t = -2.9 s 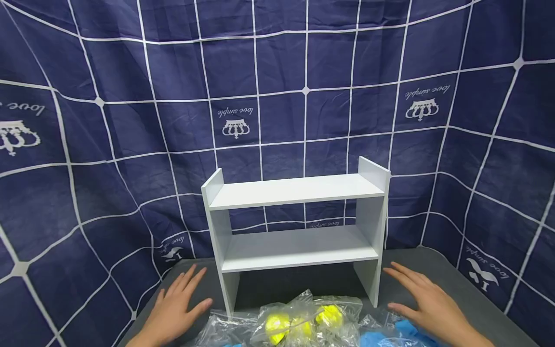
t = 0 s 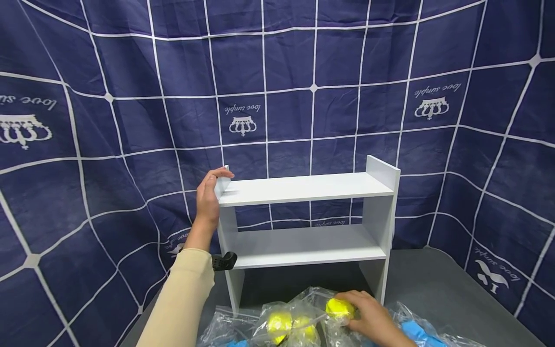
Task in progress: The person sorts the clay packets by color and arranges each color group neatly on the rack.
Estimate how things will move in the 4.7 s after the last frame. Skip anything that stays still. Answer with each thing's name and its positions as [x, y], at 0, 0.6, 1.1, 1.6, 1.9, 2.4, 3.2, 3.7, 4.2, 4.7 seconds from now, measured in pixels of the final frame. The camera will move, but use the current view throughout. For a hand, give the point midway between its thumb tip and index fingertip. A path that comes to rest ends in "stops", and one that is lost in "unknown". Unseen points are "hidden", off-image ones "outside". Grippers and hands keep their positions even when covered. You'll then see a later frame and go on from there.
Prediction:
yellow clay packet in clear bag: [338, 308] [344, 286] [350, 233] [350, 168] [347, 173] [348, 176] stops
right hand: [338, 315] [347, 289] [354, 233] [354, 167] [351, 169] [351, 167] [308, 287] [308, 321] [300, 329] [302, 335]

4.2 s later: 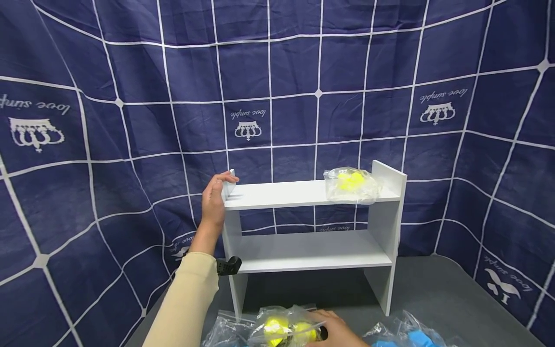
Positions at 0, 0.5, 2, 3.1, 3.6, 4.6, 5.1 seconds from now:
yellow clay packet in clear bag: [304, 332] [306, 336] [309, 252] [313, 182] stops
right hand: [303, 335] [305, 341] [310, 252] [313, 174] [312, 172] [288, 274] [282, 329]

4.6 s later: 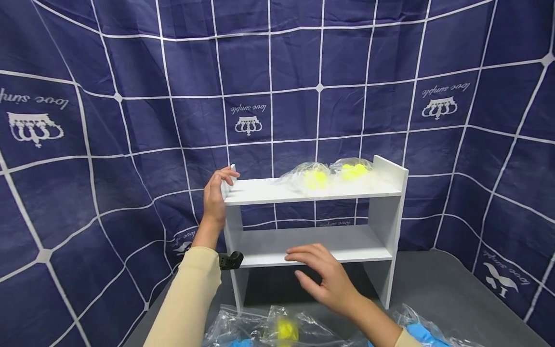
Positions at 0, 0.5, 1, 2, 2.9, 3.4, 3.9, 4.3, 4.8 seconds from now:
yellow clay packet in clear bag: [287, 331] [287, 331] [287, 332] [289, 334] [288, 282] [274, 212] [259, 170] [267, 183] [267, 183]
right hand: [289, 269] [283, 323] [280, 336] [284, 341] [289, 280] [279, 208] [258, 164] [261, 178] [262, 179]

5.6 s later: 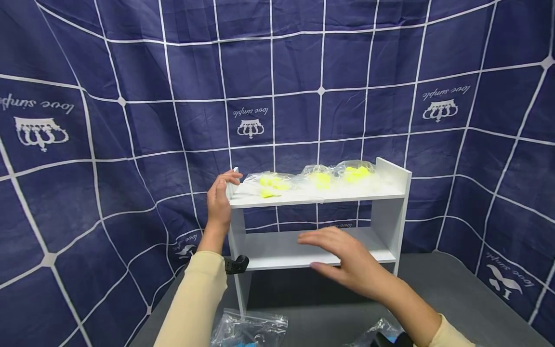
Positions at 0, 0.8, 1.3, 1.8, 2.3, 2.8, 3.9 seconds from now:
blue clay packet in clear bag: [378, 341] [378, 341] [383, 339] [382, 336] [376, 293] [359, 234] [354, 234]
right hand: [301, 256] [370, 339] outside [375, 343] [365, 295] [353, 236] [351, 232]

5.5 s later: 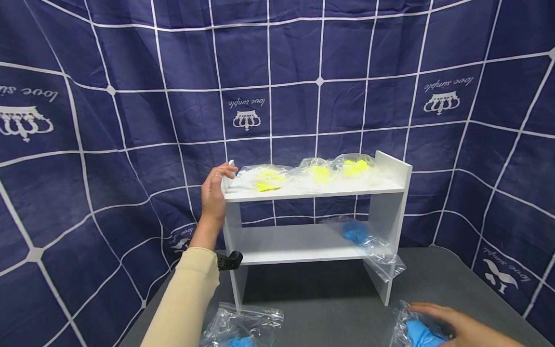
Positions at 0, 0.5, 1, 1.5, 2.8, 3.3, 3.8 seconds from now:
blue clay packet in clear bag: [423, 334] [426, 337] [423, 335] [391, 332] [319, 230] [320, 235] [321, 235]
right hand: [423, 331] [425, 345] [421, 342] [388, 334] [316, 227] stops

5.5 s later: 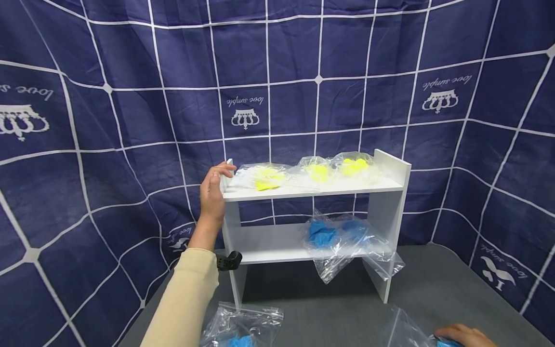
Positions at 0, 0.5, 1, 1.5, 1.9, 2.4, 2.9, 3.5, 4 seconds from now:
blue clay packet in clear bag: hidden hidden hidden [374, 334] [339, 319] [338, 233] [342, 227] stops

